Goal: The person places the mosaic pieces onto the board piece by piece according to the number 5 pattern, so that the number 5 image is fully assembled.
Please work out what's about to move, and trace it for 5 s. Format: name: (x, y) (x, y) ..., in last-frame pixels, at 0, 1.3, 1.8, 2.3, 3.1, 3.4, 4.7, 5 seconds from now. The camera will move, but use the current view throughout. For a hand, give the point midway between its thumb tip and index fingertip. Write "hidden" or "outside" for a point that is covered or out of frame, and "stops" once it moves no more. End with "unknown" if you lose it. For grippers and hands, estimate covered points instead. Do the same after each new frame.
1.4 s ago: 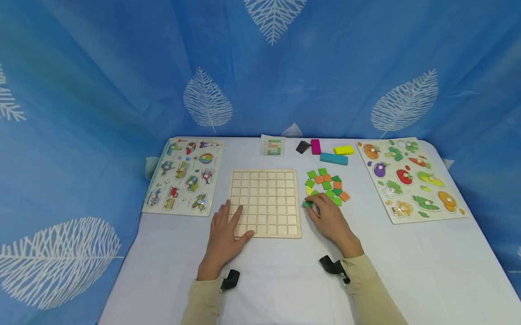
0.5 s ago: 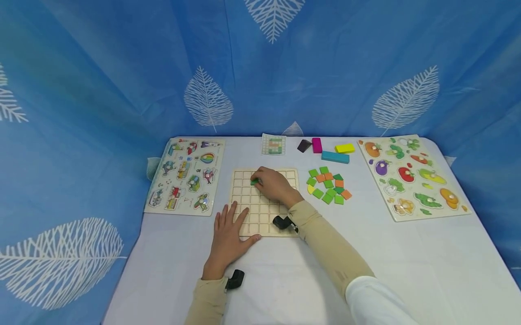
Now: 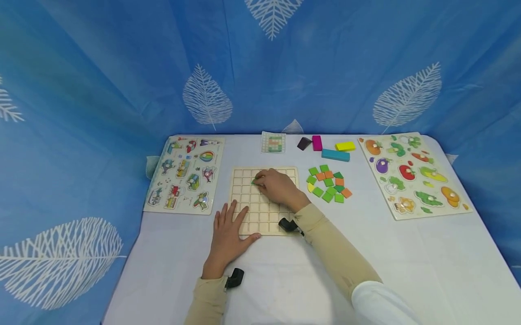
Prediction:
orange square tile: (346, 192) (346, 193) (348, 193) (348, 192) (262, 194) (255, 189) stops
orange square tile: (339, 181) (339, 181) (339, 181) (339, 181) (339, 181) (339, 181) (345, 182) (350, 185)
right hand: (257, 186) (350, 196) (352, 195) (353, 193) (265, 196) (254, 193) (347, 187) (356, 191)

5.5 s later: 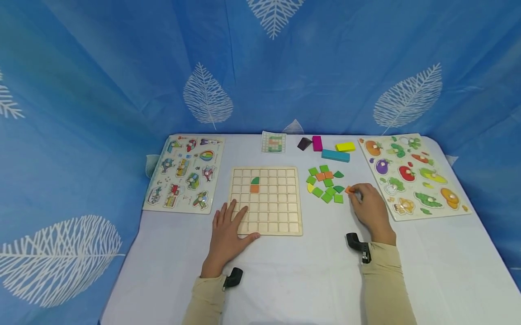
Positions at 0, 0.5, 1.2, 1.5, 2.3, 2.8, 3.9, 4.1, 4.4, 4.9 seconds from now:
orange square tile: (349, 190) (285, 195) (254, 196) stops
orange square tile: (321, 177) (321, 177) (321, 177) (321, 177) (320, 183) (319, 181) (311, 177) (288, 188) (266, 197) (263, 197)
right hand: (354, 193) (289, 197) (254, 201) (259, 202) (322, 187) (323, 183) (312, 181) (291, 190) (267, 199) (265, 200)

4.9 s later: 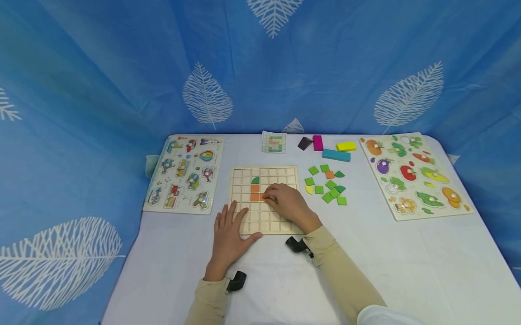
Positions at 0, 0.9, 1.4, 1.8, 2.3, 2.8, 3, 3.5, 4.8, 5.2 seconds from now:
orange square tile: (330, 175) (324, 177) (322, 178) (318, 179) (277, 198) stops
light green square tile: (342, 200) (342, 200) (342, 200) (342, 200) (342, 200) (342, 200) (342, 200) (342, 200) (342, 199) (330, 192)
right hand: (265, 201) (326, 179) (325, 178) (319, 180) (277, 200) (274, 200) (274, 201) (299, 197) (345, 200) (328, 192)

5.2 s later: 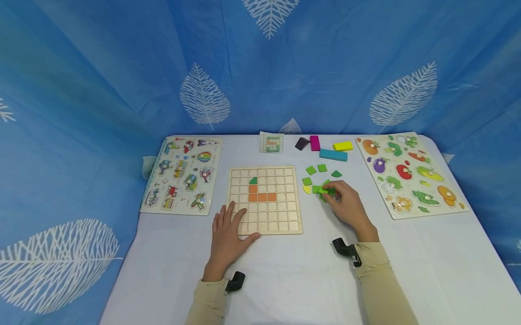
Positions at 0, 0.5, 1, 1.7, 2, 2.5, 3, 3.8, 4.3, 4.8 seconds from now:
light green square tile: (327, 191) (272, 180) (262, 181) stops
light green square tile: (325, 197) (325, 197) (325, 197) (324, 196) (324, 195) (326, 204) (321, 203) (277, 182) (271, 180) (271, 179)
right hand: (326, 192) (273, 181) (261, 182) (282, 182) (315, 191) (329, 210) (323, 205) (279, 184) (270, 182) (273, 182)

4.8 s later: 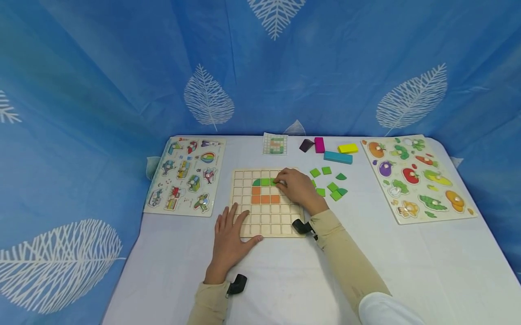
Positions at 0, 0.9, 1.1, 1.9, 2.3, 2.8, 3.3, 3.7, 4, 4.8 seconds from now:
light green square tile: (321, 192) (320, 194) (319, 196) (311, 190) (290, 186) (284, 182) stops
right hand: (276, 184) (324, 197) (324, 200) (313, 194) (293, 188) (284, 184) (285, 184) (285, 184) (285, 184) (314, 192)

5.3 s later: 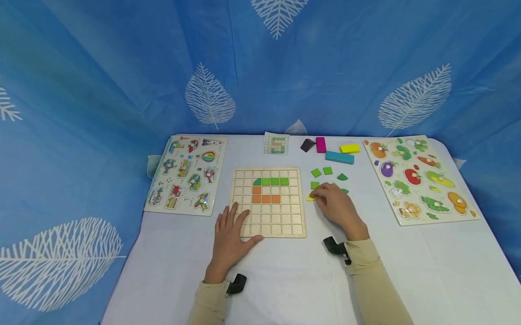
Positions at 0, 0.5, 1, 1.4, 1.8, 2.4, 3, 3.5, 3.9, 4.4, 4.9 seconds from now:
yellow quarter-circle tile: (310, 199) (315, 197) (314, 197) (312, 197) (300, 196) (284, 199) stops
right hand: (315, 198) (315, 199) (315, 198) (312, 197) (301, 197) (285, 201) (285, 201) (285, 204) (295, 207) (338, 200) (337, 204)

